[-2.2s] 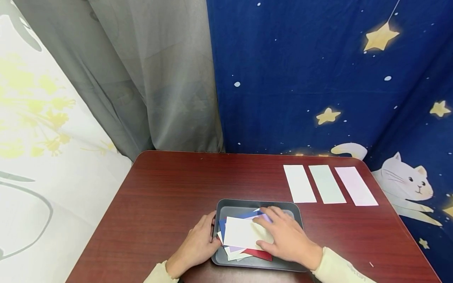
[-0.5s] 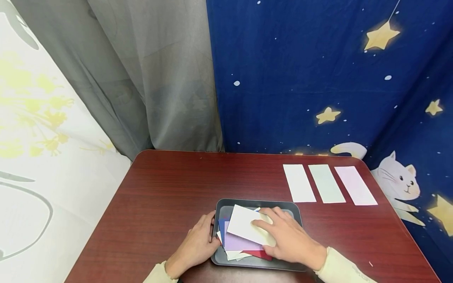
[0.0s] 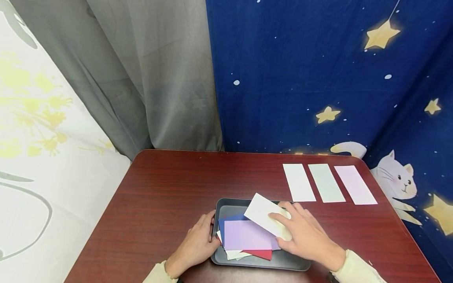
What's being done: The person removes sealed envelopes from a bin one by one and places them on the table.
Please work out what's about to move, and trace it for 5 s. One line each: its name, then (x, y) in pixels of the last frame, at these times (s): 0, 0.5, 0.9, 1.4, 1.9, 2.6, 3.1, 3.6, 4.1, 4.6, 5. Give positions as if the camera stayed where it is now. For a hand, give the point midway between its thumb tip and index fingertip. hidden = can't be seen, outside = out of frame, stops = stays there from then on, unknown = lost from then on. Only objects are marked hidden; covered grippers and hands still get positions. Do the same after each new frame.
cream envelope: (273, 218) (295, 212) (311, 217) (319, 227) (318, 238) (318, 240) (316, 230) stops
right hand: (269, 227) (291, 222) (306, 225) (311, 234) (307, 242) (307, 241) (306, 223) (280, 219) (255, 229) (248, 237) (248, 241)

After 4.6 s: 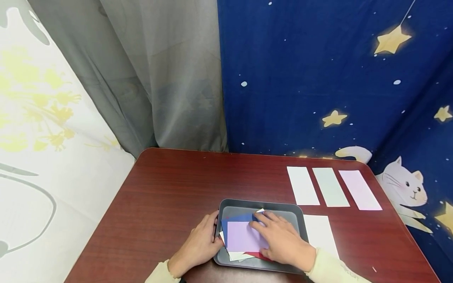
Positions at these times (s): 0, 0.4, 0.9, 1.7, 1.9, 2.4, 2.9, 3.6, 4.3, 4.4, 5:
lavender envelope: (253, 237) (254, 237) (256, 236) (272, 223) (278, 221) (297, 218) (318, 222) (344, 233) (354, 241) stops
right hand: (251, 238) (251, 242) (251, 243) (270, 233) (276, 231) (295, 228) (314, 229) (335, 234) (342, 239) (342, 239) (337, 233)

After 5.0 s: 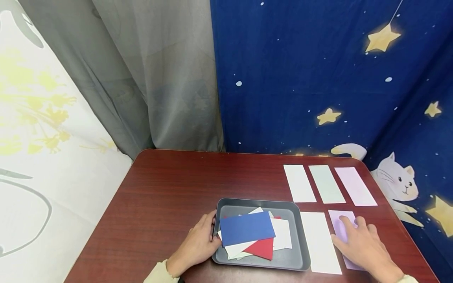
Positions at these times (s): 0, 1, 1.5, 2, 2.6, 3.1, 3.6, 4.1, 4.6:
blue envelope: (248, 229) (248, 229) (248, 229) (246, 229) (247, 230) (249, 229) (250, 227) (261, 220) (279, 216)
right hand: (333, 229) (285, 210) (261, 210) (240, 231) (238, 239) (239, 237) (241, 235) (254, 228) (272, 222)

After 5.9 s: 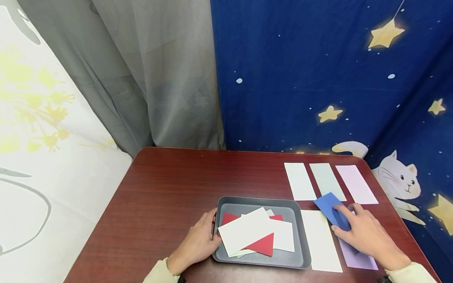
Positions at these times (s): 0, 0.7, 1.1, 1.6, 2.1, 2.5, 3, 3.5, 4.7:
blue envelope: (337, 213) (372, 229) (382, 235) (384, 235) (383, 234) (386, 237) stops
left hand: (213, 223) (213, 223) (213, 223) (213, 223) (213, 222) (213, 223) (213, 223) (213, 220) (253, 233)
right hand: (331, 220) (364, 227) (373, 235) (373, 236) (364, 225) (330, 218) (293, 216) (289, 215) (293, 214)

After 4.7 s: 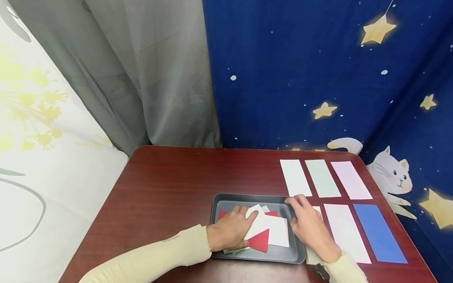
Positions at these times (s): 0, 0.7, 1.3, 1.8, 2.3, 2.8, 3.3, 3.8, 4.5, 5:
cream envelope: (245, 226) (244, 222) (245, 213) (242, 205) (236, 193) (224, 180) (214, 175) (205, 177) stops
left hand: (248, 229) (248, 223) (247, 212) (243, 204) (237, 191) (224, 177) (213, 171) (205, 172) stops

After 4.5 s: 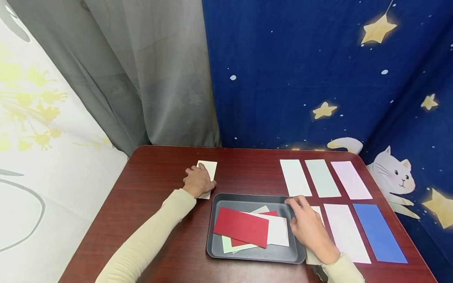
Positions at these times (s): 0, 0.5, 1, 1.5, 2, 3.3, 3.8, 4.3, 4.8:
red envelope: (241, 227) (241, 227) (241, 227) (241, 227) (241, 227) (238, 223) (240, 219) (236, 206) (231, 197)
left hand: (202, 174) (202, 174) (210, 169) (230, 185) (246, 217) (245, 228) (247, 223) (242, 209) (234, 199)

